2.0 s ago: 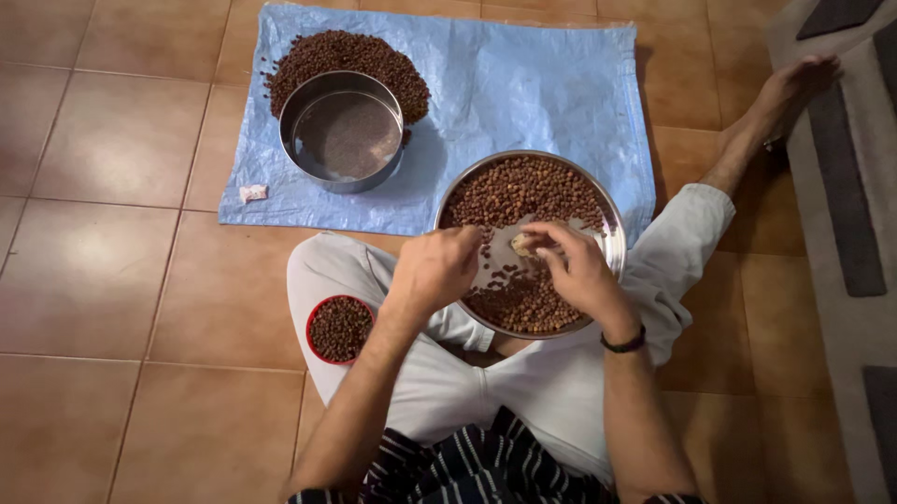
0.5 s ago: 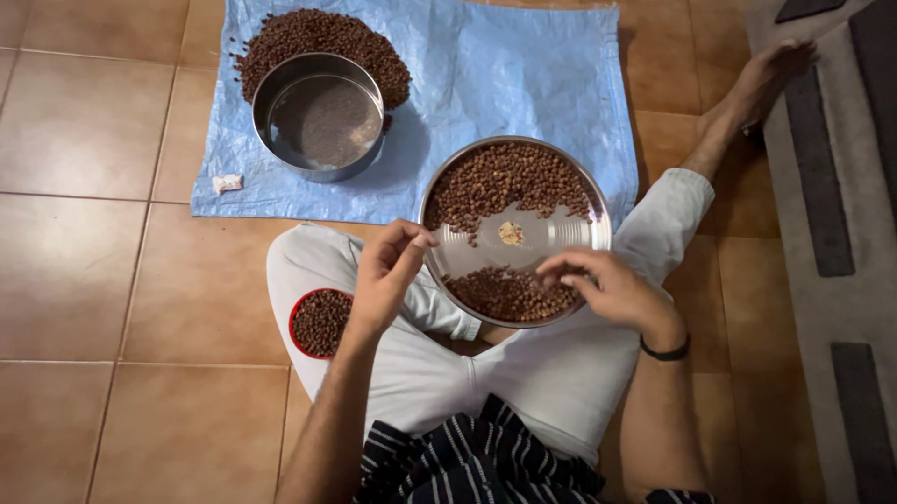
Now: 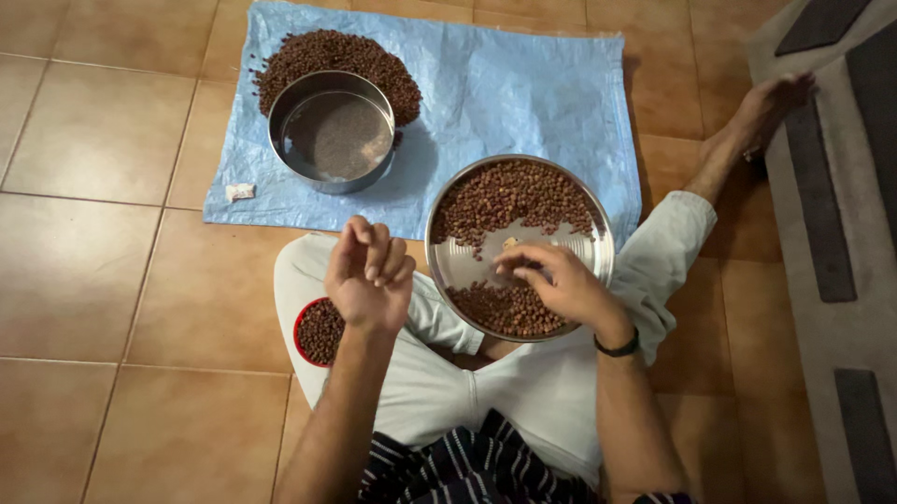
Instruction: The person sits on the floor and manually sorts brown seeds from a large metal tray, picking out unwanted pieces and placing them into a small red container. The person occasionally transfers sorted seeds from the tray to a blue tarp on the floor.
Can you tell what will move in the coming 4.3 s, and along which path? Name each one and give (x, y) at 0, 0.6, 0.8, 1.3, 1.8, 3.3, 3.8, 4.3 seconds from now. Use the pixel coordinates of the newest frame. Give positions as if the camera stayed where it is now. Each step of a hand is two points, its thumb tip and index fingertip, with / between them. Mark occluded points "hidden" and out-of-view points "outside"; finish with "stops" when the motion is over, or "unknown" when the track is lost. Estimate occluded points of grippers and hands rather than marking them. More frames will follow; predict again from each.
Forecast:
left hand: (347, 229)/(362, 243) (434, 237)/(435, 231) (436, 238)/(439, 235) (442, 243)/(445, 241) (457, 234)/(460, 230) (465, 218)/(461, 215) (483, 226)/(491, 223) (485, 229)/(489, 221)
right hand: (516, 274)/(496, 259) (495, 256)/(477, 241) (523, 243)/(508, 230) (525, 241)/(514, 230) (518, 250)/(513, 239) (521, 234)/(519, 224) (522, 246)/(526, 229) (525, 250)/(531, 242)

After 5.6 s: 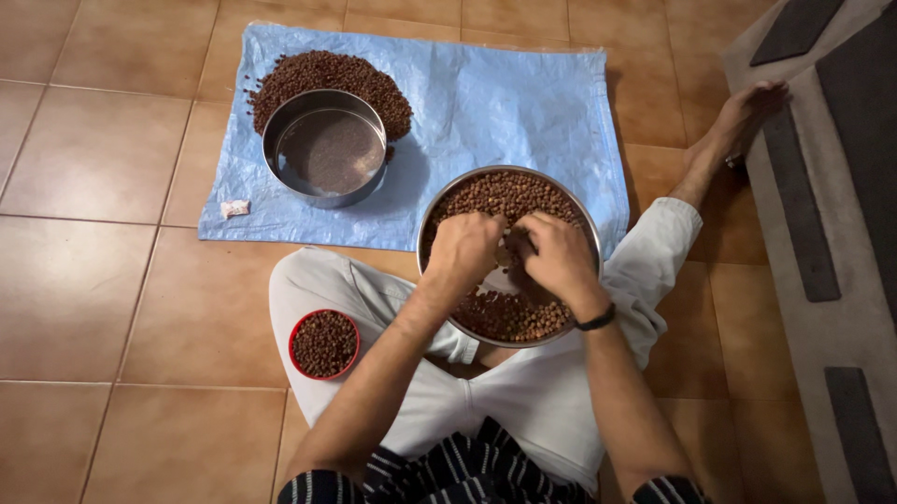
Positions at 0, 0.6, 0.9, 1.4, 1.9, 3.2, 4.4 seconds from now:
left hand: (497, 245)/(491, 236) (478, 198)/(482, 207) (498, 236)/(503, 224) (498, 241)/(496, 223) (508, 231)/(506, 225) (332, 261)/(358, 284) (446, 261)/(453, 252)
right hand: (530, 239)/(520, 229) (521, 236)/(517, 222) (521, 232)/(519, 223) (531, 243)/(531, 233) (559, 237)/(550, 233) (506, 267)/(494, 245) (491, 268)/(492, 262)

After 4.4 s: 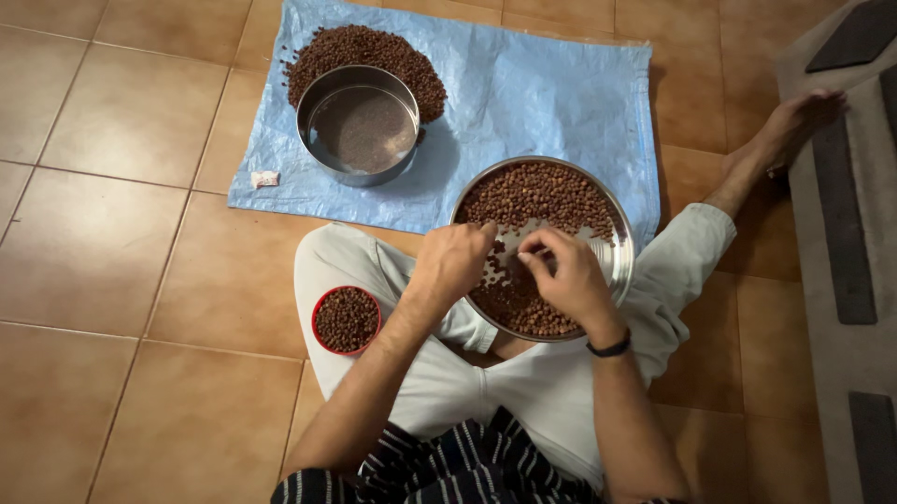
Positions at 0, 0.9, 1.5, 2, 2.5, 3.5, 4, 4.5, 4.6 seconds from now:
small red container: (346, 321) (346, 321) (346, 321) (346, 321) (346, 321) (528, 375) (631, 365) (633, 230) (629, 217)
large round metal tray: (541, 248) (541, 248) (541, 248) (541, 248) (541, 248) (541, 248) (541, 248) (519, 219) (516, 219)
left hand: (477, 245)/(485, 237) (393, 286)/(413, 304) (311, 279)/(344, 298) (277, 275)/(318, 259) (336, 295)/(337, 260) (537, 405)/(563, 360) (639, 391)/(676, 341) (634, 279)/(626, 230) (630, 274)/(618, 226)
right hand: (523, 256)/(525, 250) (505, 242)/(503, 236) (475, 355)/(468, 348) (505, 333)/(501, 326) (540, 327)/(536, 320) (557, 373)/(551, 364) (624, 366)/(618, 346) (661, 244)/(655, 227) (654, 229)/(651, 214)

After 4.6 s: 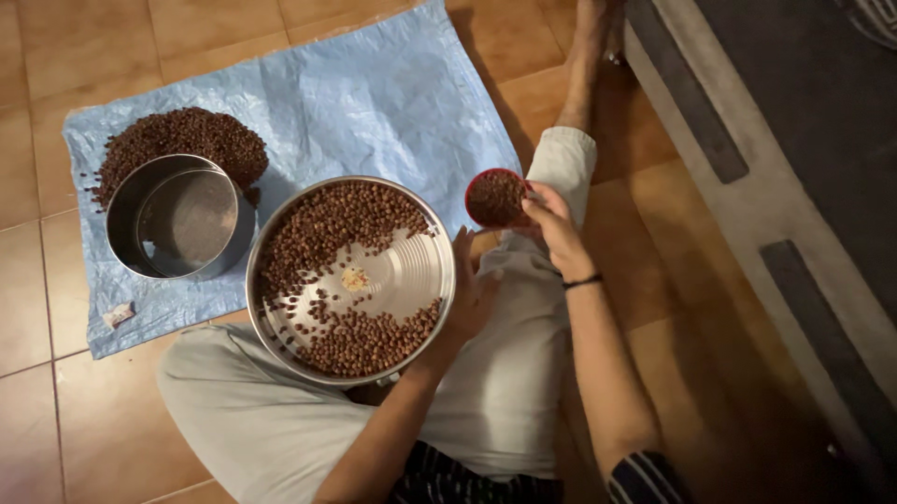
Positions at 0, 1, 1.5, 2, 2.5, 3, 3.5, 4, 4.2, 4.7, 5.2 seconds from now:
small red container: (496, 199) (484, 134) (470, 149) (487, 146) (564, 201) (420, 409) (254, 409) (219, 416) (221, 425) stops
large round metal tray: (350, 280) (372, 278) (378, 286) (379, 284) (374, 265) stops
left hand: (501, 271)/(467, 229) (487, 310)/(468, 281) (492, 309)/(478, 281) (492, 310)/(482, 284) (524, 379)/(531, 352) (334, 428)/(370, 396) (190, 415)/(198, 403) (206, 381)/(187, 367) (244, 330)/(239, 322) (276, 307)/(278, 301) (230, 307)/(229, 300)
right hand: (526, 199)/(520, 183) (488, 149)/(492, 124) (486, 163)/(481, 146) (501, 160)/(502, 142) (595, 214)/(599, 192) (443, 378)/(429, 358) (380, 325)/(370, 310) (364, 305)/(332, 273) (333, 298)/(316, 284) (326, 306)/(311, 305) (316, 293)/(315, 288)

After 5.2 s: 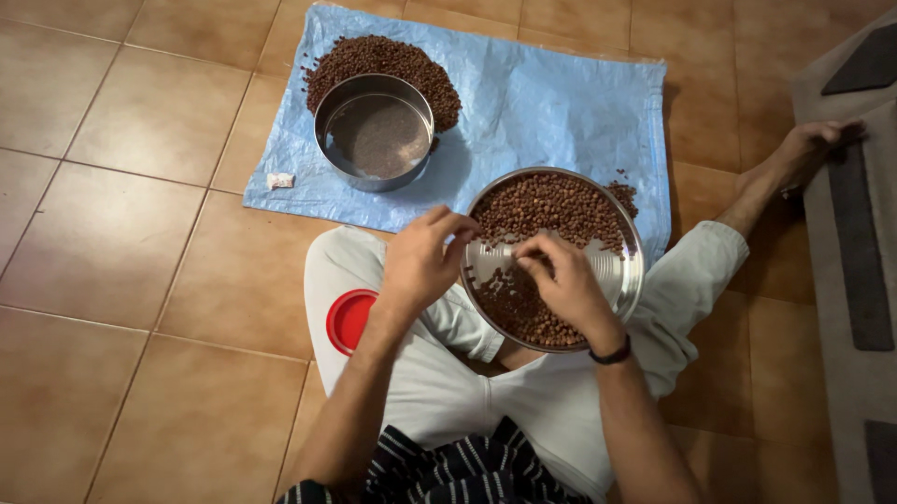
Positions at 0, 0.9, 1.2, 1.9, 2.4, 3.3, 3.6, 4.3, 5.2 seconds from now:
left hand: (468, 234)/(473, 228) (415, 252)/(421, 243) (451, 262)/(453, 254) (448, 222)/(442, 214) (467, 236)/(468, 227) (546, 253)/(551, 241) (553, 260)/(552, 253) (506, 215)/(510, 223) (557, 251)/(565, 237)
right hand: (521, 259)/(519, 253) (549, 275)/(545, 272) (575, 288)/(569, 286) (648, 275)/(666, 249) (646, 266)/(643, 245) (640, 272)/(632, 254) (607, 268)/(599, 241) (597, 268)/(589, 258) (590, 275)/(589, 263)

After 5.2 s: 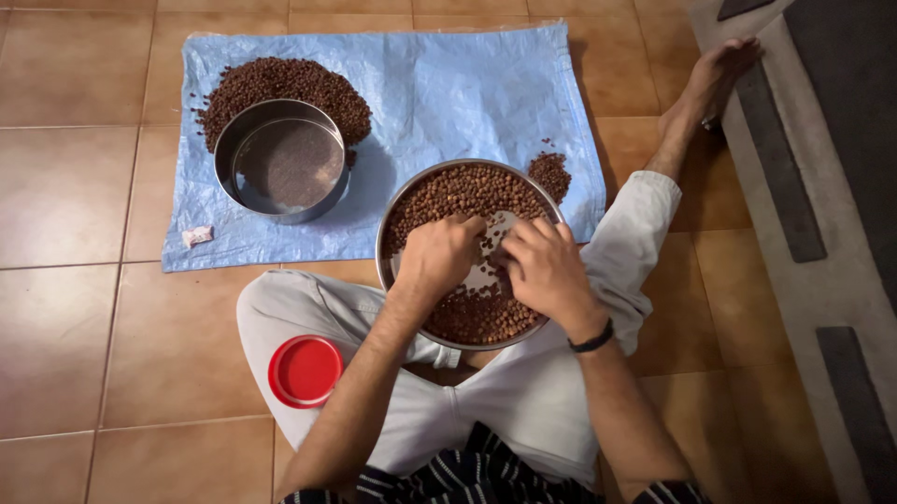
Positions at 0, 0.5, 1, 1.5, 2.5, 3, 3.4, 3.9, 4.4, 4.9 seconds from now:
left hand: (475, 244)/(479, 228) (479, 227)/(487, 218) (474, 231)/(480, 218) (438, 189)/(450, 210) (468, 223)/(471, 221) (454, 201)/(454, 208) (402, 210)/(413, 220) (513, 292)/(535, 317) (492, 283)/(494, 287) (461, 243)/(467, 228)
right hand: (511, 260)/(507, 249) (536, 233)/(532, 222) (513, 234)/(510, 219) (557, 202)/(551, 206) (536, 210)/(536, 209) (539, 234)/(530, 225) (519, 247)/(513, 238) (524, 299)/(509, 298) (543, 231)/(532, 206) (558, 238)/(540, 214)

